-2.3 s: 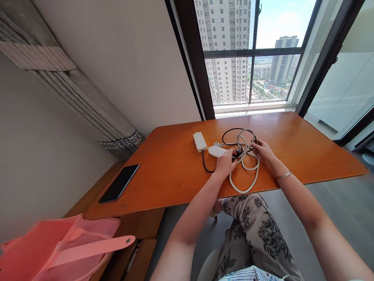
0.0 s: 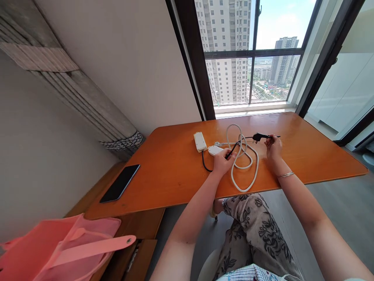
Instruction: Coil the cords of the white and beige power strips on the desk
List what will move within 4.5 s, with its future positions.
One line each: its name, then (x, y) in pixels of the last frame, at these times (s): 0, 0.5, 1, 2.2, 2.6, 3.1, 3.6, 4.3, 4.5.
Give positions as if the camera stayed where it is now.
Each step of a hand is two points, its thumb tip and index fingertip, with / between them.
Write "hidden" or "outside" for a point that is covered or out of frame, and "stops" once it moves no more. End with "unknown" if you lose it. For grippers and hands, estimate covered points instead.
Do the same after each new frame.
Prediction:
white power strip with white cord: (216, 151) (216, 151) (216, 151) (220, 159) (222, 159) (223, 158) (215, 165) (218, 163) (218, 164)
left hand: (235, 153)/(231, 157) (196, 143)/(201, 150) (193, 143)/(198, 151) (215, 146)/(217, 154) (216, 146)/(218, 154) unknown
right hand: (273, 132)/(270, 137) (276, 134)/(273, 137) (266, 133)/(266, 135) (224, 141)/(222, 140) (230, 142)/(229, 142) (239, 139)/(235, 137) (237, 138)/(233, 135) (237, 146)/(233, 142) (238, 139)/(237, 139)

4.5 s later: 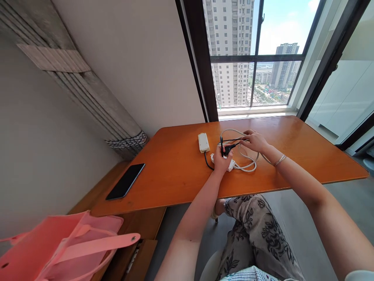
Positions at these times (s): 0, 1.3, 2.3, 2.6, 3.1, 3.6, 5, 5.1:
beige power strip with black cord: (203, 142) (204, 142) (204, 142) (206, 144) (210, 154) (216, 166) (235, 166) (236, 167)
left hand: (231, 150)/(225, 151) (230, 148)/(229, 149) (237, 153)/(239, 151) (240, 159)/(240, 157) (212, 141)/(214, 143) (221, 142)/(225, 144) (240, 136)/(236, 140) (245, 140)/(241, 141)
right hand: (242, 140)/(240, 140) (301, 135)/(300, 127) (255, 155)/(249, 141) (241, 159)/(239, 152) (259, 140)/(258, 142) (249, 178)/(248, 183) (244, 157)/(238, 144) (246, 159)/(238, 145)

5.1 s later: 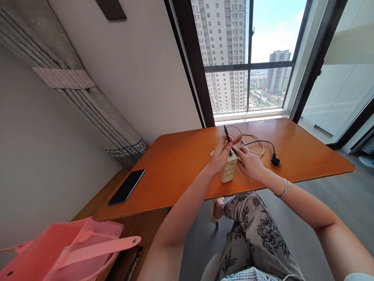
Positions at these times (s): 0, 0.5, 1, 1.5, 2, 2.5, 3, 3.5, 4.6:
beige power strip with black cord: (228, 167) (229, 176) (228, 173) (229, 179) (232, 185) (225, 176) (223, 172) (228, 181) (233, 194)
left hand: (233, 141)/(231, 143) (239, 148)/(240, 146) (239, 140)/(240, 145) (232, 142)/(232, 153) (224, 135)/(220, 150) (201, 130)/(211, 144) (214, 135)/(215, 150) (231, 148)/(235, 149) (227, 142)/(227, 155)
right hand: (238, 160)/(231, 147) (239, 156)/(241, 147) (246, 147)/(242, 144) (241, 144)/(236, 145) (243, 144)/(237, 153) (252, 156)/(247, 151) (241, 163)/(235, 161) (230, 164)/(227, 159) (245, 149)/(237, 150)

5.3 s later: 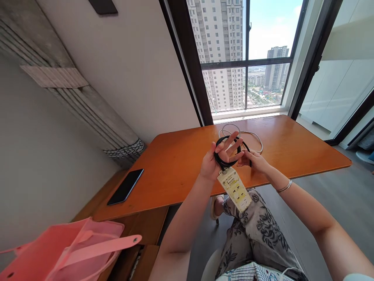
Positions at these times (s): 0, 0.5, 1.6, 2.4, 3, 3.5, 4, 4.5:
beige power strip with black cord: (234, 189) (228, 178) (228, 187) (233, 201) (231, 195) (237, 199) (239, 213) (242, 198)
left hand: (216, 137)/(217, 154) (209, 140)/(214, 154) (239, 157)/(242, 161) (231, 152)/(231, 161) (233, 149)/(237, 156) (214, 136)/(222, 146) (224, 146)/(231, 152) (218, 147)/(226, 151)
right hand: (244, 150)/(237, 156) (246, 161)/(241, 153) (245, 188)/(239, 159) (242, 141)/(237, 147) (242, 142)/(238, 144) (238, 192)/(238, 176) (243, 190)/(233, 185) (240, 188)/(235, 195)

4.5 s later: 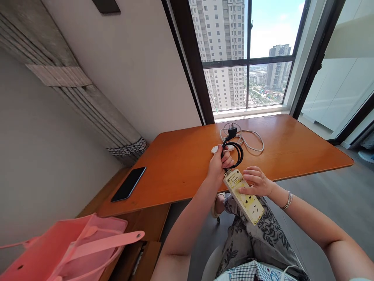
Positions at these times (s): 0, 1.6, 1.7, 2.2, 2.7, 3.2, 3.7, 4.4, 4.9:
beige power strip with black cord: (244, 196) (247, 160) (248, 160) (250, 159) (250, 159) (251, 160) (250, 159) (252, 156) (255, 153)
left hand: (220, 145)/(227, 150) (238, 156)/(241, 160) (237, 156)/(242, 160) (237, 155)/(243, 157) (235, 155)/(242, 156) (236, 155)/(243, 156) (237, 156)/(245, 156) (246, 160)/(243, 153) (247, 157)/(245, 150)
right hand: (241, 187)/(236, 193) (247, 154)/(247, 154) (247, 154)/(247, 152) (250, 154)/(248, 149) (251, 155)/(251, 150) (251, 155)/(252, 152) (249, 154)/(249, 152) (251, 150)/(254, 149) (254, 153)/(255, 149)

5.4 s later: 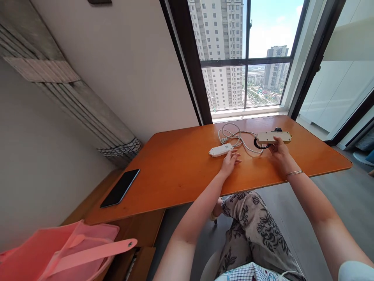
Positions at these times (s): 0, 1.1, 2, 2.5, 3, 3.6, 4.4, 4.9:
beige power strip with black cord: (273, 137) hidden (271, 128) stops
left hand: (239, 151)/(238, 150) (243, 161)/(244, 161) (243, 163)/(244, 163) (243, 165)/(245, 164) (244, 165)/(245, 165) (243, 165)/(245, 165) (243, 165)/(245, 165) (242, 164)/(244, 161)

